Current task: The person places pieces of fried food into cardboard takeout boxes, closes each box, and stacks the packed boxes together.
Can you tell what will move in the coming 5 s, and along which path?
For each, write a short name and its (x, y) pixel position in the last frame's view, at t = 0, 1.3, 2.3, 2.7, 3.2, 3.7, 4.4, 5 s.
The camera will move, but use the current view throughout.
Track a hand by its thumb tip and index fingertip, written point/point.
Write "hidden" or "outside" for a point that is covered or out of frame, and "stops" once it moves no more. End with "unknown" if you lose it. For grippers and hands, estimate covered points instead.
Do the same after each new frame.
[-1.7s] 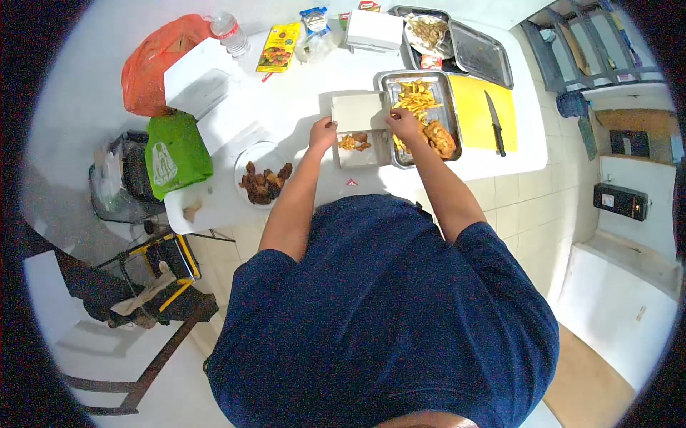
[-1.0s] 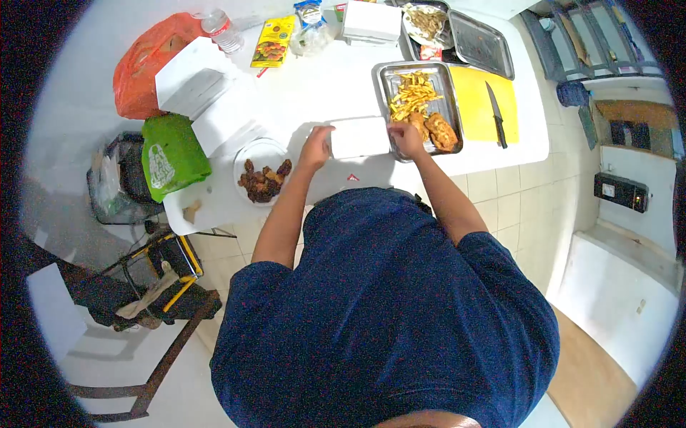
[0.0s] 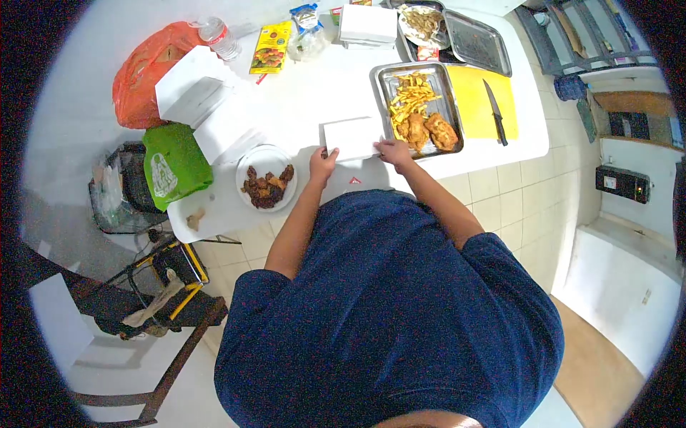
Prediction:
white cardboard takeout box: (352, 139) (368, 16) stops
white cardboard takeout box: (224, 131) (224, 131) (224, 131) (224, 131) (224, 131) (224, 131) (228, 129) (324, 125)
single french fry: hidden hidden hidden hidden (385, 85) (282, 113) (249, 117) (349, 102)
left hand: (338, 151)/(329, 151) (351, 26)/(337, 14) (387, 85)/(383, 77) (393, 105)/(393, 101) (384, 82)/(380, 80) (251, 126)/(249, 122) (210, 142)/(201, 144) (307, 136)/(295, 137)
right hand: (374, 144)/(379, 149) (393, 24)/(401, 22) (400, 79)/(404, 71) (408, 106)/(405, 101) (386, 85)/(386, 83) (277, 105)/(276, 104) (247, 109)/(246, 107) (348, 89)/(350, 92)

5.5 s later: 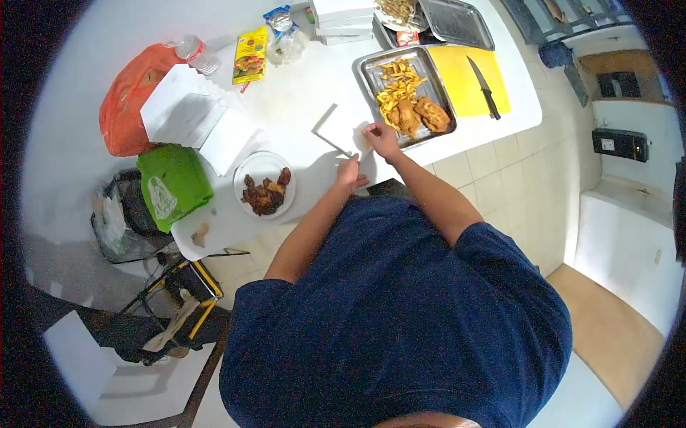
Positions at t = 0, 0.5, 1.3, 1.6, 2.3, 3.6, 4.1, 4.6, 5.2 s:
white cardboard takeout box: (343, 131) (346, 135) (350, 141) (348, 135) (347, 134) (340, 132) (342, 132) (341, 132) (328, 134)
single french fry: (366, 142) (365, 149) (368, 142) (369, 141) (365, 141) (360, 138) (372, 127) (375, 124) (354, 142)
left hand: (357, 155)/(359, 164) (333, 131)/(318, 128) (342, 138)/(324, 123) (331, 140)/(306, 136) (337, 142)/(334, 149) (331, 138)/(329, 147) (327, 138)/(321, 148) (326, 138)/(320, 148) (322, 145)/(308, 154)
right hand: (364, 133)/(365, 132) (365, 139)/(365, 138) (365, 132)/(367, 133) (367, 130)/(369, 131) (363, 131)/(365, 130) (354, 131)/(355, 130) (374, 116)/(372, 118) (380, 114)/(376, 113) (347, 140)/(348, 138)

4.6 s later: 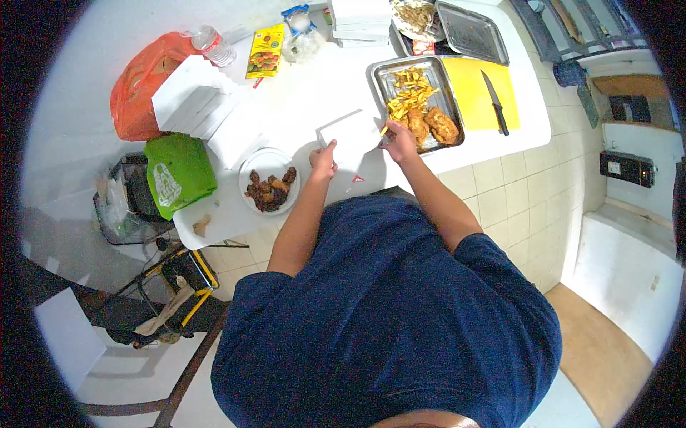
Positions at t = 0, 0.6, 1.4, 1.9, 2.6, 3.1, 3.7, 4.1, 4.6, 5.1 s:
white cardboard takeout box: (349, 136) (337, 137) (339, 131) (339, 129) (339, 127) (338, 124) (339, 127) (341, 127) (341, 118) (340, 115)
single french fry: (384, 131) (362, 148) (355, 142) (358, 149) (347, 129) (345, 126) (360, 136) (375, 158) hidden hidden
left hand: (335, 141)/(327, 150) (329, 147)/(316, 155) (332, 144)/(324, 151) (322, 136)/(312, 148) (336, 135)/(339, 138) (334, 133)/(335, 137) (336, 136)/(337, 144) (338, 137)/(337, 146) (335, 120)/(337, 132) (340, 115)/(342, 129)
right hand: (390, 122)/(386, 120) (355, 145)/(355, 143) (348, 138)/(349, 137) (348, 141)/(350, 140) (345, 130)/(344, 129) (341, 125)/(343, 124) (355, 131)/(355, 131) (365, 151)/(361, 146) (371, 156)/(352, 136) (371, 150)/(358, 131)

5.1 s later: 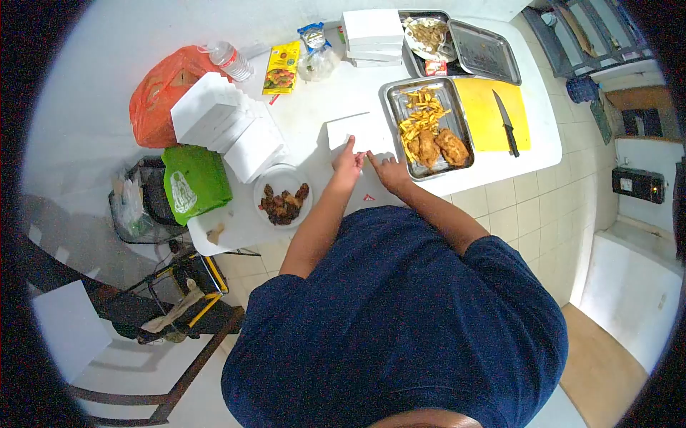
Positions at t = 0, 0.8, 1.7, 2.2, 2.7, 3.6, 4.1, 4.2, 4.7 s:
white cardboard takeout box: (353, 135) (356, 136) (354, 123) (353, 121) (352, 122) (364, 143) (370, 154) stops
single french fry: hidden hidden hidden hidden (375, 139) (380, 163) stops
left hand: (352, 135)/(355, 149) (342, 129)/(351, 137) (321, 110)/(332, 114) (338, 117)/(338, 118) (344, 156)/(336, 148) (350, 175)/(349, 165) (358, 186)/(356, 175) stops
right hand: (381, 171)/(369, 152) (385, 173)/(376, 151) (390, 176)/(378, 159) (389, 167)/(381, 154) (368, 130)/(373, 128) (435, 142)/(436, 139) (438, 151)/(438, 149) (440, 146)/(441, 145) (436, 129)/(444, 127)

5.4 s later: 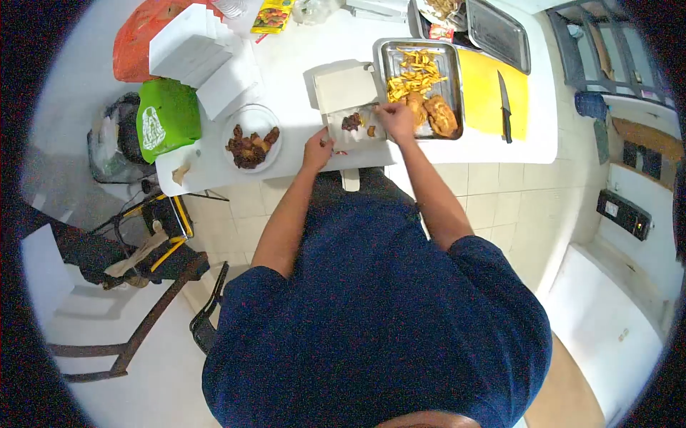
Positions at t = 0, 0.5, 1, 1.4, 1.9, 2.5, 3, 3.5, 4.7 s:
white cardboard takeout box: (349, 109) (346, 110) (346, 105) (345, 112) (347, 122) (347, 124) (346, 124) (346, 126) (214, 86)
left hand: (334, 141)/(330, 128) (324, 134)/(318, 123) (319, 92)/(320, 84) (315, 104)/(317, 91) (312, 128)/(319, 108) (326, 128)/(322, 134) (327, 132)/(322, 133) (327, 135)/(318, 131) (202, 110)/(197, 108)
right hand: (379, 110)/(381, 110) (382, 99)/(388, 100) (381, 100)/(384, 98) (385, 112)/(388, 110) (382, 122)/(381, 119) (369, 128)/(376, 133) (368, 132)/(375, 130) (367, 136)/(377, 130) (236, 78)/(246, 72)

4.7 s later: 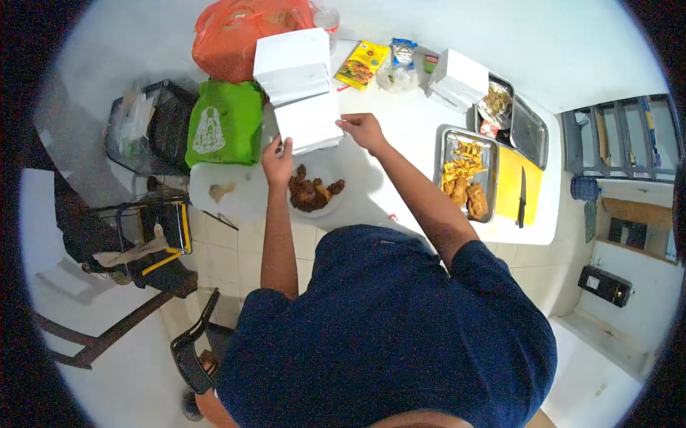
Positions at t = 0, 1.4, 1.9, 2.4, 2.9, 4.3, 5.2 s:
white cardboard takeout box: (309, 121) (354, 137) (426, 134) (460, 122) (461, 105) (473, 66) (473, 66)
white cardboard takeout box: (312, 142) (354, 158) (424, 156) (459, 144) (461, 127) (456, 116) (418, 176)
left hand: (289, 140)/(279, 135) (340, 155)/(328, 137) (413, 156)/(403, 124) (450, 143)/(437, 113) (448, 121)/(436, 96) (436, 121)/(421, 96) (403, 174)/(397, 173)
right hand: (338, 124)/(344, 121) (386, 148)/(389, 140) (444, 164)/(456, 147) (485, 145)/(483, 139) (484, 126)/(480, 126) (478, 118)/(476, 119) (433, 163)/(438, 158)

